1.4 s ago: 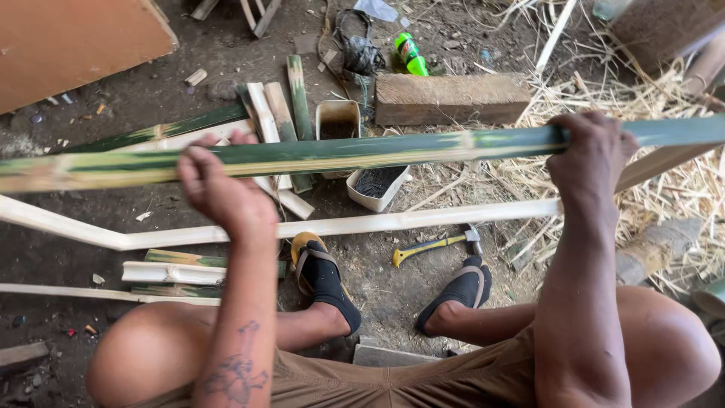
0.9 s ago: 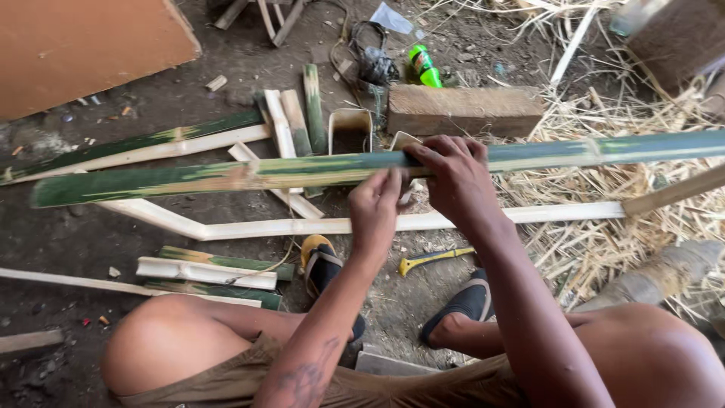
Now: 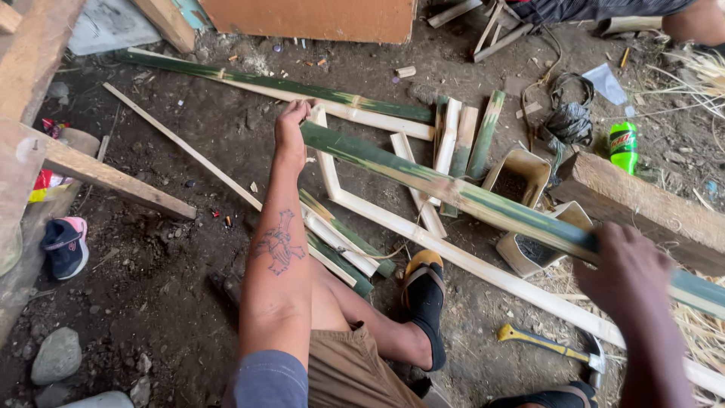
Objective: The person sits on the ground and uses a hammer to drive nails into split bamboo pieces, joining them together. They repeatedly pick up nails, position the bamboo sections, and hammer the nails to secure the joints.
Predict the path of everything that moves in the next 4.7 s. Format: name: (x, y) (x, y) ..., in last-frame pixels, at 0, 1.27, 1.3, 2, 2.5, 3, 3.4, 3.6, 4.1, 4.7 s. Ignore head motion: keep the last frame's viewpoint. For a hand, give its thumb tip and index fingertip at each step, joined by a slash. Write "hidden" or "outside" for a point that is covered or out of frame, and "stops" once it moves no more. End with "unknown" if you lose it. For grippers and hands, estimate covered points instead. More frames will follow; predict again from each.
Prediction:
long green bamboo slat: (498, 211) (590, 248) (589, 245) (575, 233) outside outside outside outside outside outside
pale bamboo slat frame with end pieces: (510, 282) (534, 289) (533, 289) (592, 320) outside outside outside outside outside (703, 355)
claw hammer with yellow and black handle: (555, 348) (555, 348) (555, 348) (555, 348) (555, 348) (555, 348) (577, 336) (662, 350) outside (650, 201)
left hand: (301, 98)/(306, 108) (302, 110)/(305, 119) (301, 110)/(304, 119) (304, 106)/(310, 118) (507, 197)/(508, 205) (549, 204)/(549, 212) (548, 200)/(554, 210) (557, 200)/(558, 215) (537, 198)/(534, 218) (516, 217)/(519, 225)
right hand: (570, 263)/(582, 232) (616, 259)/(613, 264) (634, 276)/(621, 288) (614, 233)/(619, 223) outside (514, 313)/(521, 331) (534, 324)/(533, 327) (564, 329)/(562, 338) (604, 252)/(616, 245) (578, 252)/(587, 245)

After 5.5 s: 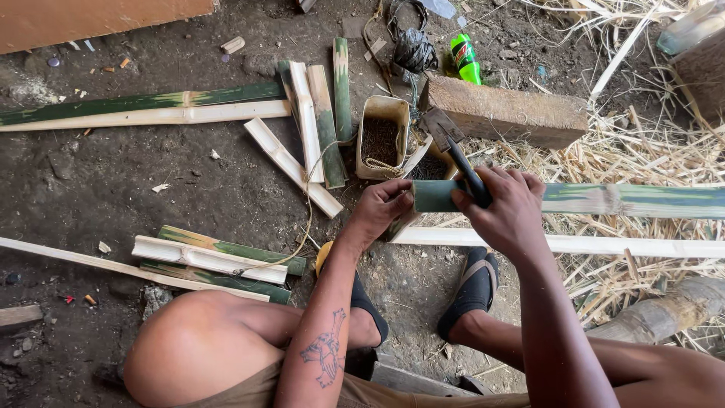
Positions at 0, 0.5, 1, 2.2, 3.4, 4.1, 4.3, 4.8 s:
long green bamboo slat: (578, 198) (577, 202) (579, 202) (591, 206) (596, 198) (599, 196) stops
pale bamboo slat frame with end pieces: (566, 244) (566, 244) (569, 244) (587, 250) stops
claw hammer with yellow and black handle: (462, 162) (462, 166) (465, 165) (467, 169) (467, 165) (501, 212) (490, 234) (497, 219)
small nail: hidden hidden hidden (390, 170) (430, 184) stops
left hand: (409, 197)/(422, 186) (411, 197)/(424, 188) (415, 198)/(426, 191) (392, 158)/(400, 175) (432, 192)/(432, 180) stops
right hand: (454, 194)/(462, 182) (456, 198)/(466, 186) (458, 197)/(467, 188) (456, 196)/(466, 186) (456, 194)/(470, 184) (504, 283)/(501, 253) (502, 280)/(510, 269) (506, 264)/(515, 273)

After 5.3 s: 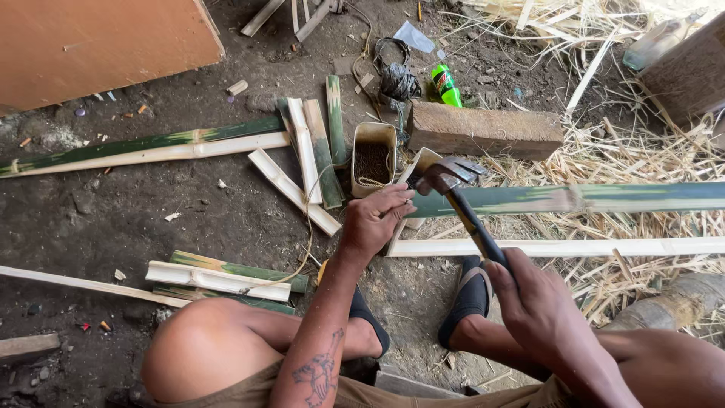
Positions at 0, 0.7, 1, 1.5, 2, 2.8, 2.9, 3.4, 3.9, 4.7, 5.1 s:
long green bamboo slat: (562, 199) (563, 202) (559, 204) (563, 204) (559, 208) (554, 201) (554, 200) (546, 198) (565, 193) (551, 197) (550, 198)
claw hammer with yellow and black handle: (468, 218) (483, 229) (486, 221) (460, 228) (468, 225) (451, 232) (494, 211) (560, 187) (534, 195) (445, 233) (452, 229)
left hand: (411, 209)/(409, 197) (431, 209)/(412, 204) (434, 209)/(412, 205) (434, 213)/(413, 208) (428, 213)/(417, 203) (436, 211)/(411, 206) (432, 210)/(415, 203) (432, 210)/(416, 203) (433, 207)/(416, 200) stops
right hand: (495, 271)/(500, 275) (508, 278)/(515, 283) (500, 270)/(502, 274) (480, 270)/(486, 272) (485, 269)/(484, 275) (483, 281)/(485, 295) (525, 276)/(515, 287) (553, 257)/(528, 274) (505, 271)/(504, 261) (470, 274)/(482, 283) (473, 265)/(485, 276)

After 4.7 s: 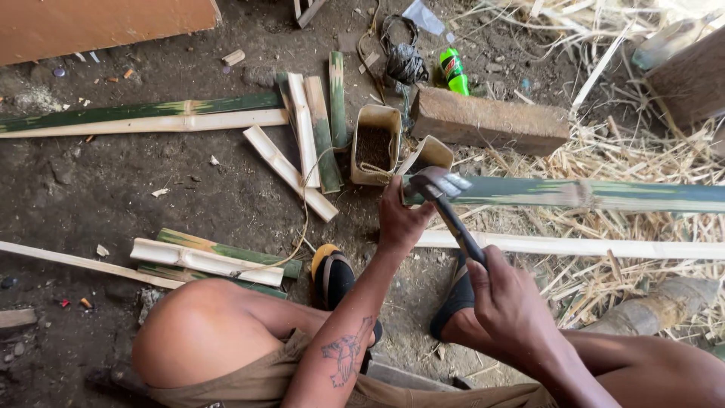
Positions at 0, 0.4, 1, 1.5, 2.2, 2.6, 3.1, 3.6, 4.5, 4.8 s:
long green bamboo slat: (569, 194) (567, 196) (589, 161) (608, 132) (605, 175) (597, 188) (602, 204) stops
claw hammer with yellow and black handle: (455, 223) (464, 220) (477, 104) (486, 101) (490, 120) (491, 126) (499, 139) (498, 142) (525, 199) (482, 197)
small nail: hidden hidden hidden hidden hidden hidden (424, 166) (427, 181) stops
left hand: (444, 198)/(420, 187) (440, 194)/(417, 192) (448, 225)/(449, 217) (428, 186)/(416, 187) (419, 175)/(415, 171) (431, 275)/(422, 275) (428, 172)/(423, 167) (429, 186)/(426, 176) stops
right hand: (479, 267)/(489, 277) (483, 258)/(493, 271) (466, 152)/(479, 158) (474, 148)/(478, 146) (472, 161)/(482, 172) (475, 172)/(483, 180) (479, 180)/(490, 186) (479, 184)/(484, 187) (542, 261)/(540, 264) (509, 246)/(520, 260)

